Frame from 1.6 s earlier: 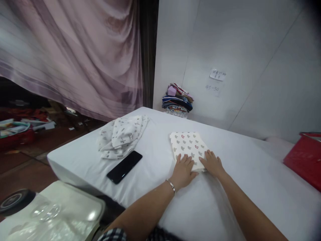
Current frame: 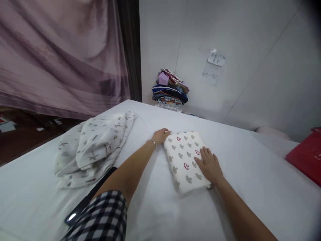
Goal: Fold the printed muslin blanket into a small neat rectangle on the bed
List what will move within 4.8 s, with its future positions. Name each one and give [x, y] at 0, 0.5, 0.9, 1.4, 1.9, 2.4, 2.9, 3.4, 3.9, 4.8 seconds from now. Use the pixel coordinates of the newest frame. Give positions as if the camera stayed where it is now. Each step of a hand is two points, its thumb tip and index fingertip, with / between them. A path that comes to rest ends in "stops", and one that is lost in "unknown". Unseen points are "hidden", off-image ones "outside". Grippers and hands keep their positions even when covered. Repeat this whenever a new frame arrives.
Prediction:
left hand: [171, 131]/[169, 131] [187, 151]/[183, 140] [187, 151]/[183, 140] [187, 150]/[183, 140] [176, 163]/[170, 155] [173, 160]/[163, 147] [198, 195]/[200, 182] [206, 184]/[204, 184] [208, 182]/[205, 181] [204, 180]/[201, 184]

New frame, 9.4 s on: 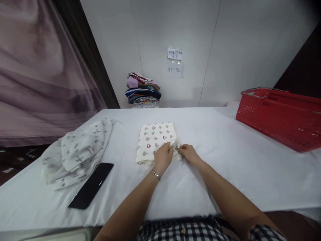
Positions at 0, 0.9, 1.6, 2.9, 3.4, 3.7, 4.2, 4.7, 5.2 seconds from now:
left hand: [171, 148]/[170, 145] [171, 149]/[171, 146] [170, 147]/[169, 143] [172, 153]/[176, 149] [174, 153]/[178, 151] [167, 154]/[173, 148] [173, 148]/[173, 144] [176, 144]/[174, 135] [176, 142]/[174, 136]
right hand: [178, 149]/[180, 150] [179, 148]/[181, 148] [177, 148]/[180, 153] [178, 151]/[177, 153] [177, 146]/[177, 152] [177, 148]/[179, 153] [177, 151]/[179, 155] [183, 143]/[185, 149] [174, 136]/[175, 139]

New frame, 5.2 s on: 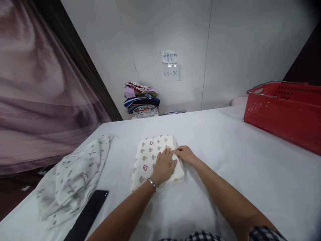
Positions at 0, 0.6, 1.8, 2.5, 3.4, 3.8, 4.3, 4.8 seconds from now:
left hand: [175, 161]/[174, 151] [176, 162]/[174, 151] [172, 150]/[170, 155] stops

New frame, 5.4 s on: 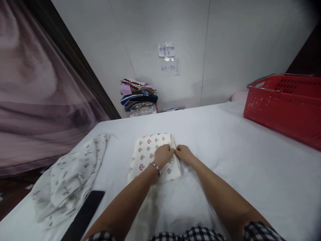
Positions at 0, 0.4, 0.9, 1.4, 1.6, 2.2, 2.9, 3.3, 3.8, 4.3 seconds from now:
left hand: [172, 149]/[170, 153] [172, 149]/[169, 152] [173, 146]/[170, 152] [166, 147]/[169, 148] [168, 133]/[167, 132] [174, 131]/[168, 133] [172, 143]/[170, 136] [173, 146]/[172, 138] [160, 172]/[156, 159] [158, 171]/[155, 158]
right hand: [175, 150]/[176, 154] [175, 150]/[176, 152] [174, 148]/[175, 152] [173, 152]/[175, 153] [174, 152]/[175, 153] [174, 150]/[173, 151] [172, 155]/[173, 144] [172, 162]/[174, 149] [161, 161]/[161, 148] [160, 158]/[165, 146]

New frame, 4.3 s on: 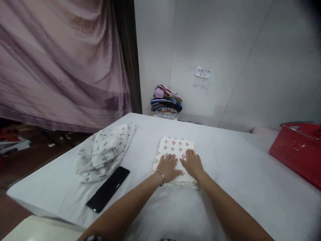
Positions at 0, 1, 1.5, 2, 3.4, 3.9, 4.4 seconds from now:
cream printed muslin blanket: [176, 160] [176, 162] [175, 159] [176, 160] [190, 168] [194, 165] [199, 171]
left hand: [181, 169]/[177, 158] [174, 147]/[168, 140] [173, 148]/[167, 141] unknown
right hand: [182, 160]/[186, 151] [182, 148]/[186, 143] [181, 161]/[185, 152] [190, 161]/[195, 154] [203, 161]/[202, 158] [204, 170]/[199, 159] [205, 177]/[205, 164]

